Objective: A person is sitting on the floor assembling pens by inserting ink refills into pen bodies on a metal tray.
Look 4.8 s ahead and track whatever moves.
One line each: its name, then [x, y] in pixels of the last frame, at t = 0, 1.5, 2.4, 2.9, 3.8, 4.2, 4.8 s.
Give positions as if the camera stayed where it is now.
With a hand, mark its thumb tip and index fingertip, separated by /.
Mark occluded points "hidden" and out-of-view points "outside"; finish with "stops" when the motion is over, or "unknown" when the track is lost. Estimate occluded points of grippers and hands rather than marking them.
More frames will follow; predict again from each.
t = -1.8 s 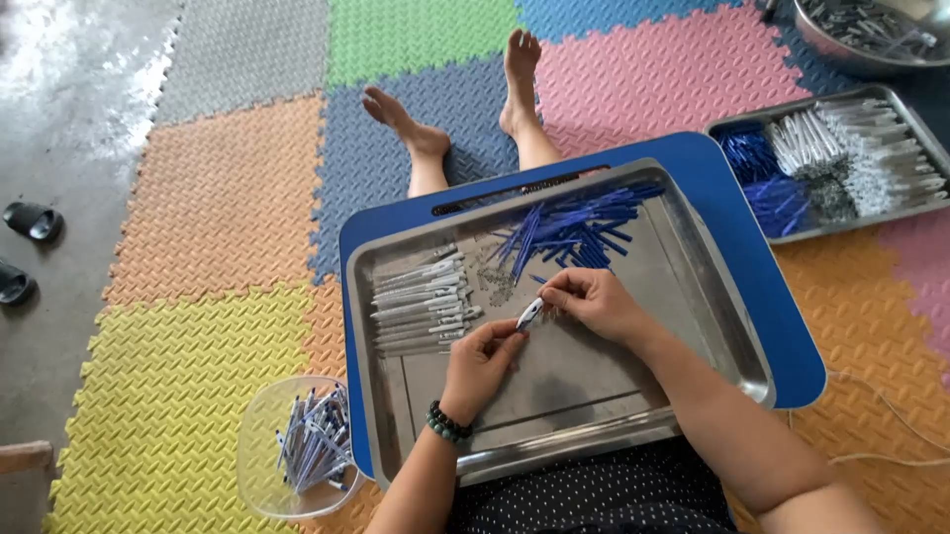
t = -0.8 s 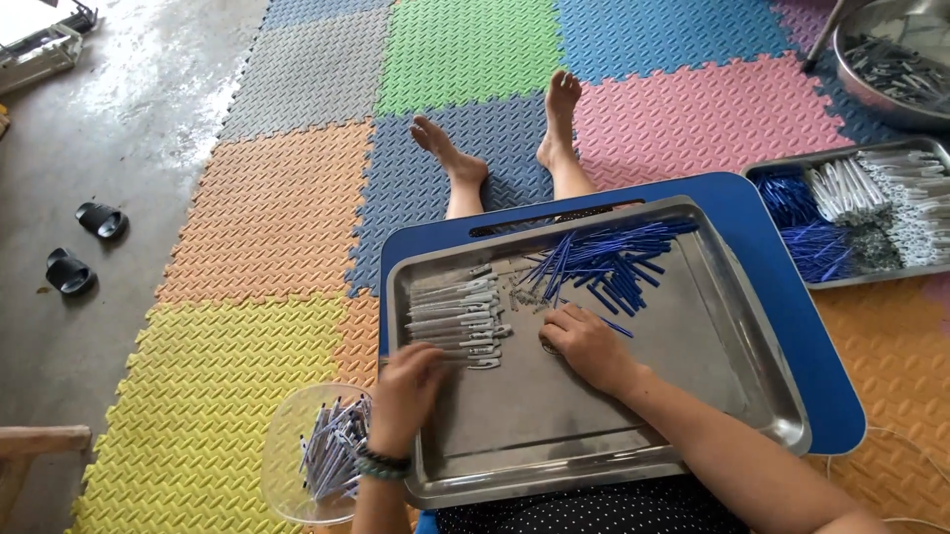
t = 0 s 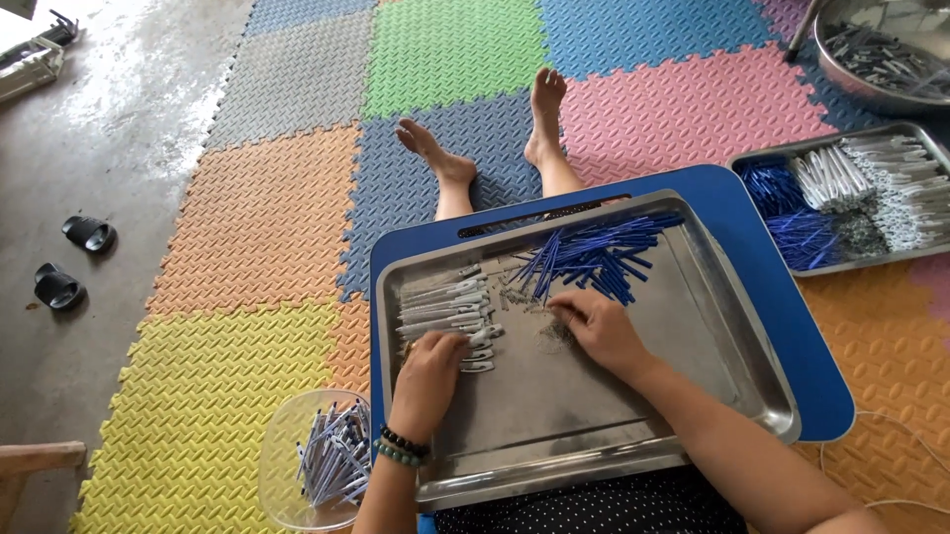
white pen body: [463, 366] [517, 322] [526, 323] [529, 324] [521, 324] [526, 325] [545, 336]
left hand: [463, 350]/[463, 341] [513, 335]/[520, 312] [518, 340]/[523, 317] [520, 343]/[526, 321] [522, 342]/[514, 303] [522, 344]/[524, 315] [534, 358]/[543, 329]
right hand: [559, 315]/[551, 305] [581, 307]/[580, 295] [572, 295]/[563, 290] [570, 292]/[563, 290] [577, 300]/[577, 292] [574, 299]/[567, 291] [572, 291]/[573, 290]

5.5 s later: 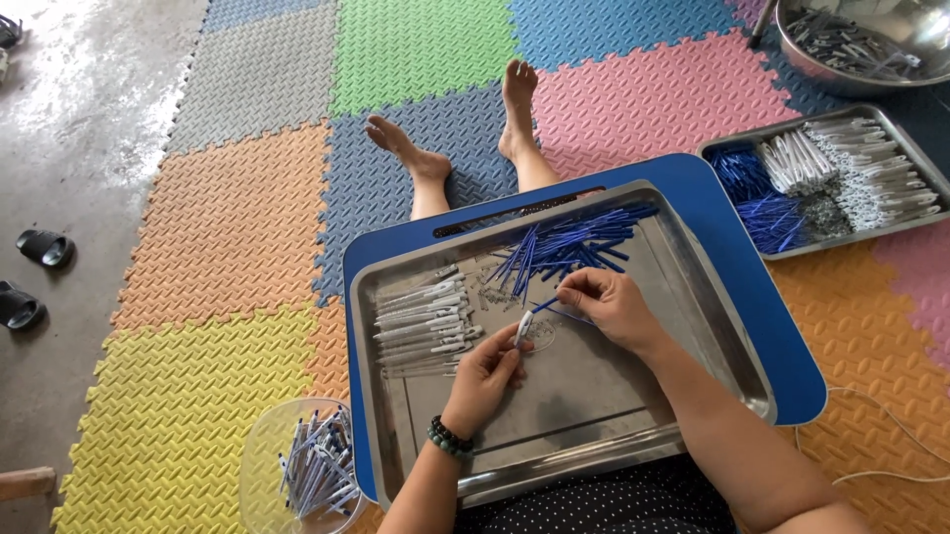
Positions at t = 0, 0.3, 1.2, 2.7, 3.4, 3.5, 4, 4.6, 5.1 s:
white pen body: [521, 332] [528, 336] [533, 334] [536, 339] [488, 315] [505, 325] [270, 403] hidden hidden
left hand: [514, 353]/[521, 325] [520, 359]/[528, 331] [523, 359]/[527, 341] [523, 364]/[528, 344] [485, 339]/[483, 306] [501, 347]/[498, 313] [280, 426]/[265, 398] [432, 374]/[436, 357] [431, 370]/[432, 361]
right hand: [560, 294]/[560, 296] [560, 293]/[555, 288] [544, 304]/[544, 309] [539, 305]/[561, 334] [543, 304]/[534, 295] [546, 304]/[525, 283] [543, 325]/[541, 319] [543, 320]/[547, 312] [550, 315]/[539, 298]

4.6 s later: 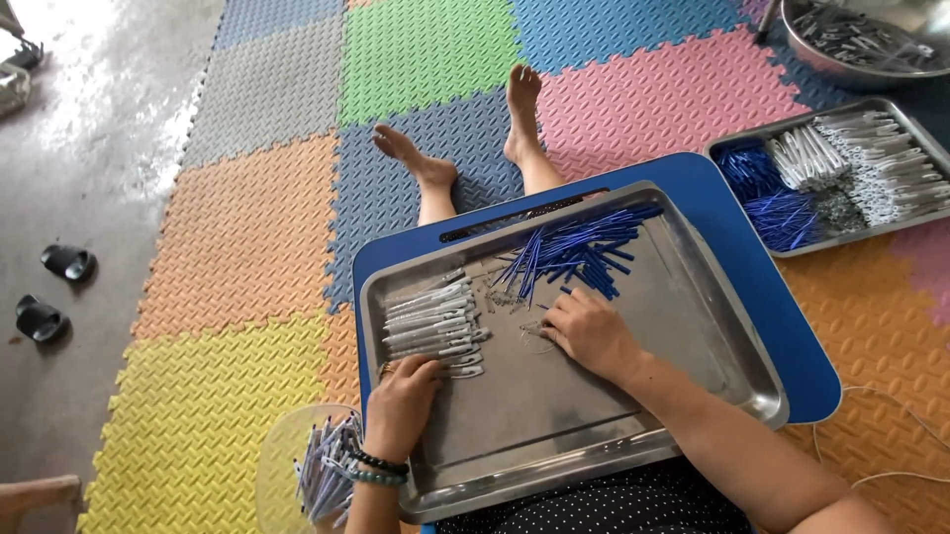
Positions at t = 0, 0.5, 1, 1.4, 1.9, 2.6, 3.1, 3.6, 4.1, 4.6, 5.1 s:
white pen body: [453, 372] [455, 374] [525, 321] [539, 333] [539, 334] [511, 319] [518, 323] [537, 337] [518, 333] [521, 327] [538, 334]
thin blue ink refill: hidden hidden [559, 319] hidden hidden [560, 320] [553, 297] [570, 289] hidden hidden hidden
short blue pen plunger: hidden hidden hidden hidden hidden [567, 297] [567, 297] [567, 297] [562, 296] [544, 300] [559, 301]
left hand: [436, 383]/[440, 366] [435, 380]/[436, 371] [526, 352]/[525, 328] [533, 365]/[535, 339] [531, 366]/[532, 342] [504, 346]/[506, 317] [509, 350]/[513, 322] [520, 362]/[529, 336] [513, 355]/[525, 334] [514, 354]/[522, 334] [521, 362]/[530, 342]
right hand: [545, 328]/[549, 320] [552, 323]/[541, 306] [559, 303]/[551, 291] [554, 302]/[553, 293] [547, 311]/[547, 301] [574, 321]/[579, 320] [567, 295]/[558, 295] [573, 284]/[562, 285] [570, 293]/[571, 288] [560, 297]/[552, 294] [566, 295]/[562, 280]

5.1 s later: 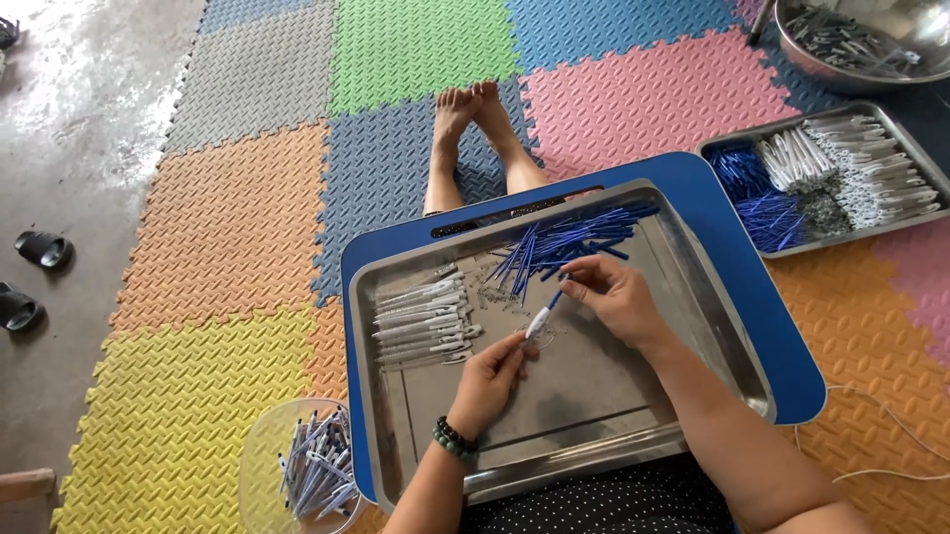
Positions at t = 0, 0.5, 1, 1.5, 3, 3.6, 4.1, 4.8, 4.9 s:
white pen body: [536, 326] [537, 327] [539, 327] [537, 331] [541, 330] [542, 328] [389, 321] hidden hidden
left hand: [518, 354]/[528, 334] [517, 354]/[526, 337] [521, 354]/[526, 338] [520, 353]/[526, 339] [524, 358]/[531, 344] [525, 356]/[531, 341] [390, 353]/[390, 325] [402, 370]/[397, 352] [417, 369]/[418, 356]
right hand: [565, 288]/[562, 272] [567, 288]/[564, 286] [558, 300]/[555, 306] [556, 304]/[554, 317] [549, 296]/[565, 326] [552, 290]/[566, 328] [560, 302]/[563, 295] [555, 321]/[551, 312] [555, 324]/[551, 314]

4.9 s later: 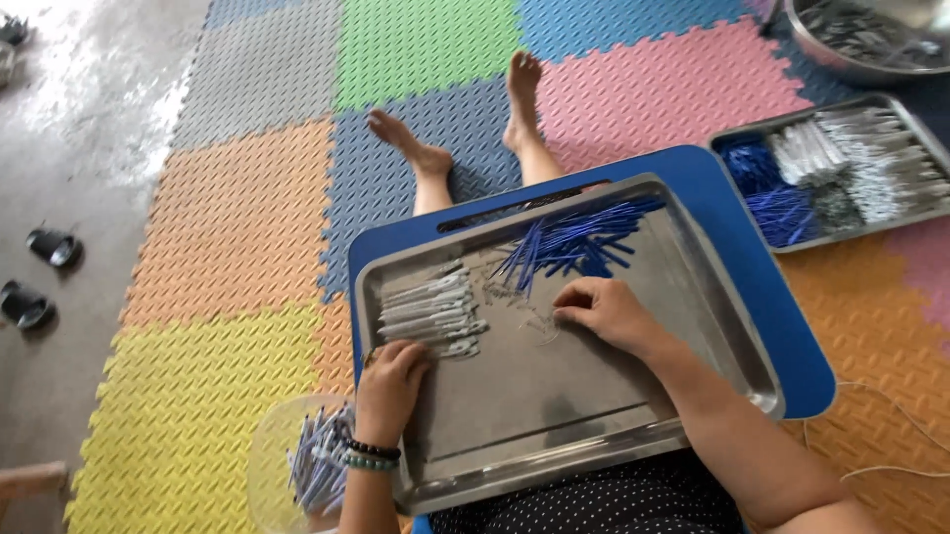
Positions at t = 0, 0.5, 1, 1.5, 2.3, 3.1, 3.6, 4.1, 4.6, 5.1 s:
white pen body: [445, 350] [518, 308] [538, 328] [536, 329] [518, 314] [535, 322] [524, 325] [524, 325] [531, 325] [537, 323]
thin blue ink refill: hidden hidden hidden hidden [562, 258] [576, 275] hidden hidden hidden hidden
short blue pen plunger: hidden hidden hidden hidden hidden hidden hidden [580, 274] [555, 291] [561, 301]
left hand: [422, 363]/[423, 350] [516, 340]/[511, 323] [532, 362]/[534, 346] [530, 362]/[531, 346] [520, 348]/[521, 333] [526, 355]/[529, 340] [521, 350]/[525, 337] [523, 355]/[524, 337] stops
right hand: [561, 318]/[556, 308] [553, 310]/[551, 308] [554, 292]/[554, 289] [551, 299]/[551, 294] [584, 257]/[586, 253] [612, 241]/[610, 238] [576, 274]/[573, 271] [583, 281]/[580, 270] [579, 284]/[573, 277] [579, 284]/[575, 249]

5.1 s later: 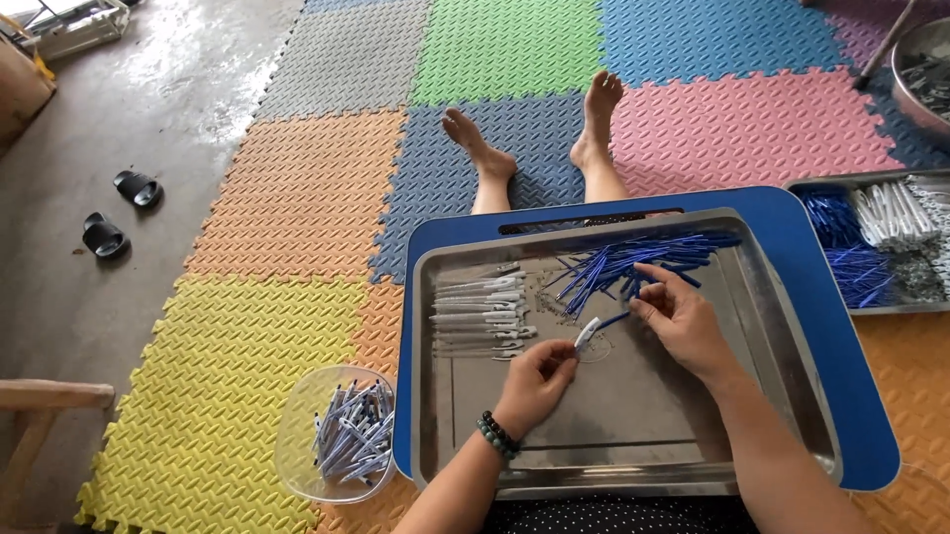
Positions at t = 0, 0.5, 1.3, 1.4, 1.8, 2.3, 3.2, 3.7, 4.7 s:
white pen body: [585, 337] [580, 335] [584, 333] [584, 333] [586, 332] [586, 335] [583, 334] [518, 319] hidden
left hand: [574, 365]/[576, 350] [568, 364]/[572, 350] [564, 360]/[569, 343] [564, 359]/[569, 343] [564, 357]/[570, 342] [565, 356]/[569, 342] [565, 356]/[568, 345] [519, 343]/[519, 322] [447, 345]/[452, 327]
right hand: [635, 305]/[636, 269] [620, 306]/[629, 268] [620, 301]/[617, 293] [618, 302]/[614, 293] [616, 305]/[612, 302] [611, 309]/[603, 319] [606, 311]/[602, 325] [591, 341]/[595, 337] [612, 329]/[596, 320]

